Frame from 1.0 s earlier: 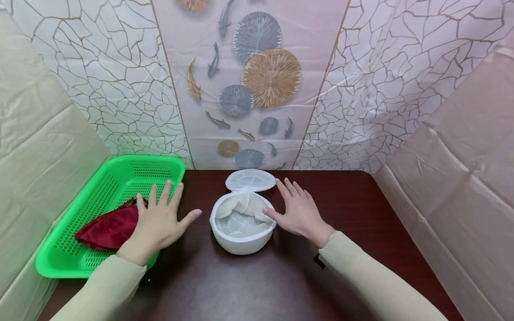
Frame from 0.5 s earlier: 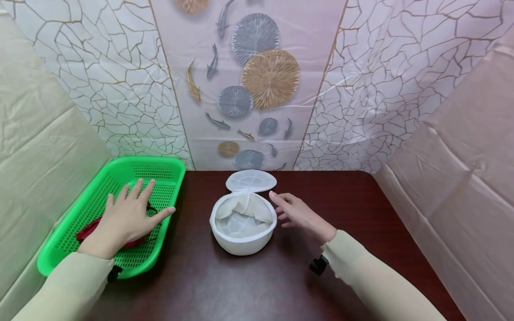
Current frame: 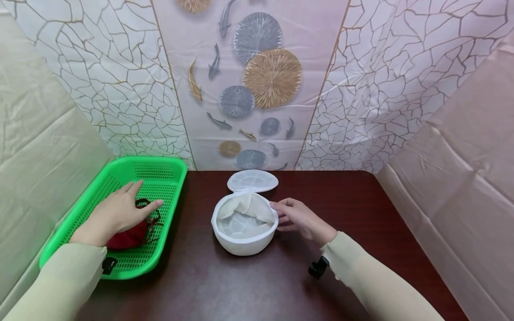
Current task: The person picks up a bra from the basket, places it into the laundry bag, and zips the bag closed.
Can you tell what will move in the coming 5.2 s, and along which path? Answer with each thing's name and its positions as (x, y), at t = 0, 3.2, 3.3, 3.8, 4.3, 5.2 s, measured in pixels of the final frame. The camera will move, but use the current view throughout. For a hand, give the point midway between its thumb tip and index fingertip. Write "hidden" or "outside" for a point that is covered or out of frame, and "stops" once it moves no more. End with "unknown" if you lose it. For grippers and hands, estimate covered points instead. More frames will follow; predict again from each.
dark red bra: (124, 235) hidden (137, 204) (137, 193) (142, 180) (159, 171)
right hand: (277, 205) (277, 216) stops

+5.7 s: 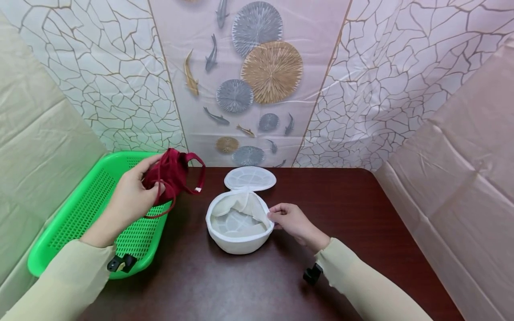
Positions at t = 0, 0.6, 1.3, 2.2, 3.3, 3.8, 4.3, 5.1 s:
dark red bra: (168, 176) (200, 185) (240, 204) (243, 220) (235, 221) (237, 227) (229, 216) (227, 211)
left hand: (172, 168) (202, 180) (240, 197) (242, 219) (226, 207) (229, 212) (219, 196) (218, 194)

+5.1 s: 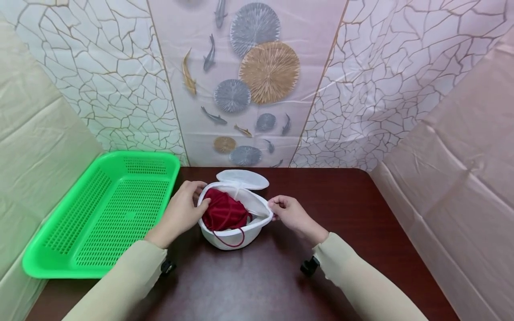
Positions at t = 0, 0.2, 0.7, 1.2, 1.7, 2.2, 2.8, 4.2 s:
dark red bra: (225, 210) (226, 211) (228, 210) (226, 210) (227, 211) (228, 210) (226, 213) (230, 219)
left hand: (215, 193) (227, 205) (232, 231) (228, 234) (231, 215) (234, 223) (215, 193) (207, 200)

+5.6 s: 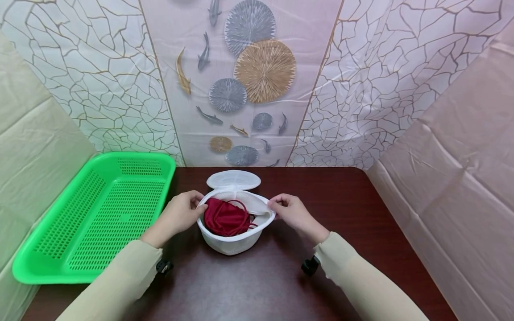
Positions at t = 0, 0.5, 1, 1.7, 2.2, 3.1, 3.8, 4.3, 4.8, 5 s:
left hand: (211, 203) (212, 207) (216, 212) (216, 211) (216, 212) (215, 210) (212, 202) (210, 199) (208, 181) (208, 179)
right hand: (273, 203) (269, 182) (266, 190) (268, 189) (269, 177) (273, 174) (271, 159) (268, 162) (265, 165) (264, 166)

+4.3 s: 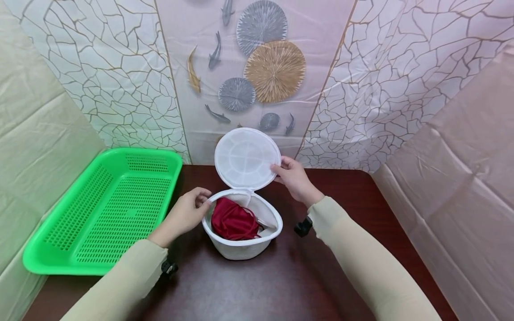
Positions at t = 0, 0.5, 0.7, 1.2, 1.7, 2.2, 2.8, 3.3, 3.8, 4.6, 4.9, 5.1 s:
white mesh laundry bag: (242, 221) (240, 222) (241, 222) (241, 222) (241, 222) (242, 224) (241, 223) (242, 222) (242, 224) (235, 229) stops
left hand: (217, 197) (215, 179) (215, 177) (215, 179) (216, 192) (216, 205) (212, 204) (219, 196) (220, 201) (227, 193) (233, 192) (235, 196)
right hand: (275, 162) (272, 165) (271, 166) (268, 173) (271, 184) (272, 194) (274, 195) (266, 196) (267, 198) (259, 206) stops

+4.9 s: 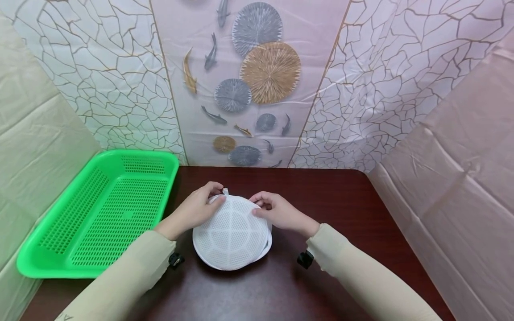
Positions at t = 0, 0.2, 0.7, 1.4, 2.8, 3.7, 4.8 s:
white mesh laundry bag: (232, 232) (232, 234) (232, 238) (230, 242) (229, 240) (224, 232) (224, 239)
left hand: (230, 193) (232, 197) (231, 202) (234, 207) (232, 203) (221, 196) (230, 199)

